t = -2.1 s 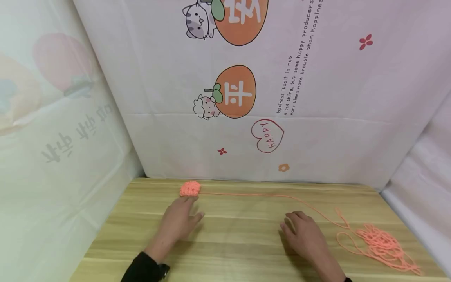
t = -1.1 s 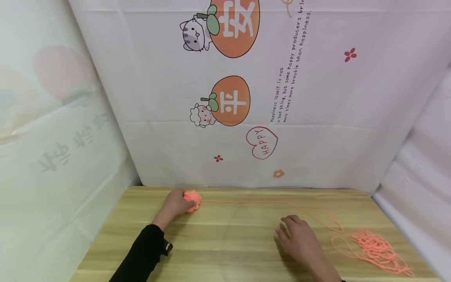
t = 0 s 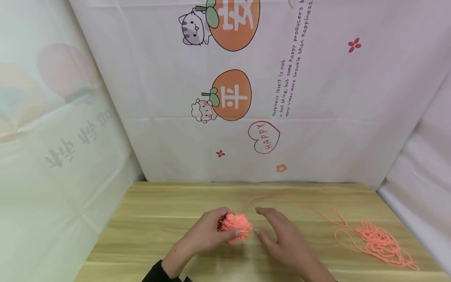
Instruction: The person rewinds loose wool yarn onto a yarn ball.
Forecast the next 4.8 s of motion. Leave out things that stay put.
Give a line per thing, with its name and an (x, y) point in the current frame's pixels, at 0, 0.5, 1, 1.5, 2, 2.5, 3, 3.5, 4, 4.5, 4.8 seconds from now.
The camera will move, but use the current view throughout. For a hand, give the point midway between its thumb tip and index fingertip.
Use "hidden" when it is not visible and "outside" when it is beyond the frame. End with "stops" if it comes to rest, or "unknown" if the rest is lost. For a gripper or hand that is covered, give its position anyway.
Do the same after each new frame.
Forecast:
coral yarn ball: (237, 227) (240, 233) (239, 229) (234, 221) (233, 225) (237, 233) (242, 238) (247, 238) (246, 230) (237, 214) (235, 210)
left hand: (243, 229) (247, 236) (243, 230) (239, 221) (239, 225) (244, 233) (245, 238) (247, 238) (247, 233) (241, 219) (238, 215)
right hand: (260, 220) (246, 235) (249, 235) (250, 239) (250, 240) (257, 231) (260, 225) (256, 230) (254, 237) (244, 242) (243, 245)

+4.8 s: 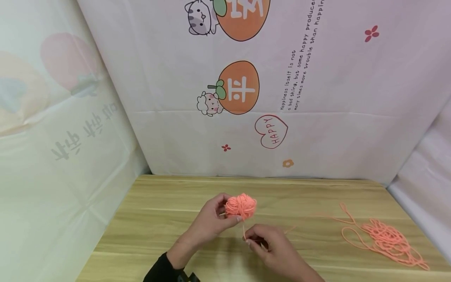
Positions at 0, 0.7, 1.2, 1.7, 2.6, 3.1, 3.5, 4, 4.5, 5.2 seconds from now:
coral yarn ball: (241, 207) (246, 218) (251, 229) (255, 239) (252, 227) (246, 212) (244, 208) (247, 218) (250, 230) (254, 243)
left hand: (244, 212) (248, 218) (253, 226) (254, 235) (252, 230) (248, 216) (245, 212) (249, 218) (253, 227) (256, 238)
right hand: (249, 242) (259, 236) (267, 226) (267, 224) (258, 230) (253, 235) (253, 238) (256, 236) (263, 229) (266, 226)

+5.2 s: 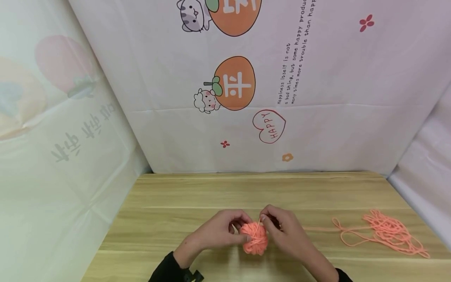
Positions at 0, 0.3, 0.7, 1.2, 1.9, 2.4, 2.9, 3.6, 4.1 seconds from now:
coral yarn ball: (254, 237) (256, 244) (257, 246) (257, 227) (246, 204) (248, 214) (249, 220) (254, 234) (256, 239)
left hand: (256, 233) (257, 236) (257, 237) (252, 224) (243, 205) (248, 211) (251, 218) (257, 227) (257, 230)
right hand: (265, 220) (263, 223) (261, 225) (256, 228) (256, 233) (255, 233) (257, 229) (264, 221) (264, 221)

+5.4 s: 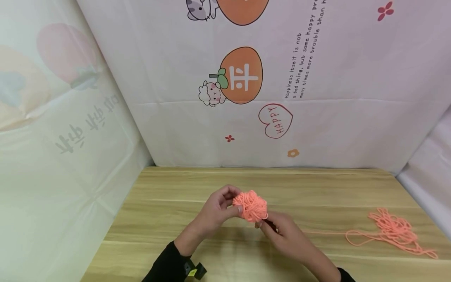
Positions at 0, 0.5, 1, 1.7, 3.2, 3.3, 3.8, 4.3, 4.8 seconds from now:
coral yarn ball: (251, 206) (246, 202) (249, 215) (256, 239) (256, 219) (254, 214) (249, 206) (247, 213) (251, 232)
left hand: (247, 203) (244, 199) (251, 210) (258, 228) (250, 210) (249, 207) (244, 201) (245, 206) (254, 224)

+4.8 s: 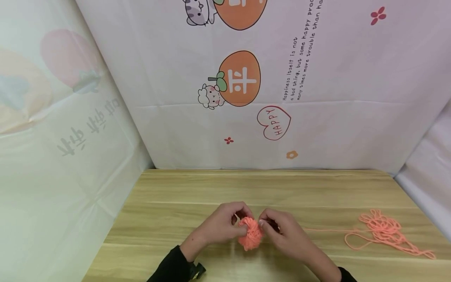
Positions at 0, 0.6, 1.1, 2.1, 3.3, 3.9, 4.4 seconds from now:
coral yarn ball: (250, 233) (256, 245) (255, 233) (247, 206) (248, 229) (252, 244) (255, 250)
loose coral yarn: (384, 230) (384, 230) (381, 231) (368, 231) (354, 232) (345, 232) (336, 233)
left hand: (253, 224) (256, 233) (252, 221) (242, 200) (250, 221) (253, 233) (253, 237)

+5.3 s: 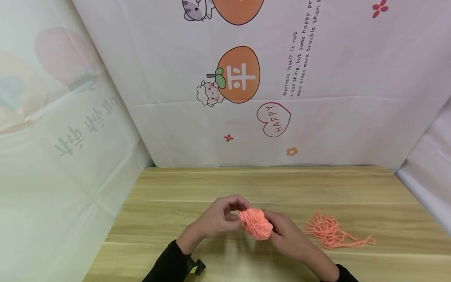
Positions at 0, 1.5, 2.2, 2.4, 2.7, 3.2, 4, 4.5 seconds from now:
coral yarn ball: (256, 223) (247, 211) (250, 223) (252, 228) (255, 237) (256, 241) (255, 225) (252, 214)
loose coral yarn: (327, 231) (308, 231) (305, 233) (305, 234) (306, 236) (305, 237) (305, 242) (305, 243)
left hand: (253, 217) (245, 207) (249, 218) (251, 222) (252, 229) (253, 233) (255, 221) (253, 216)

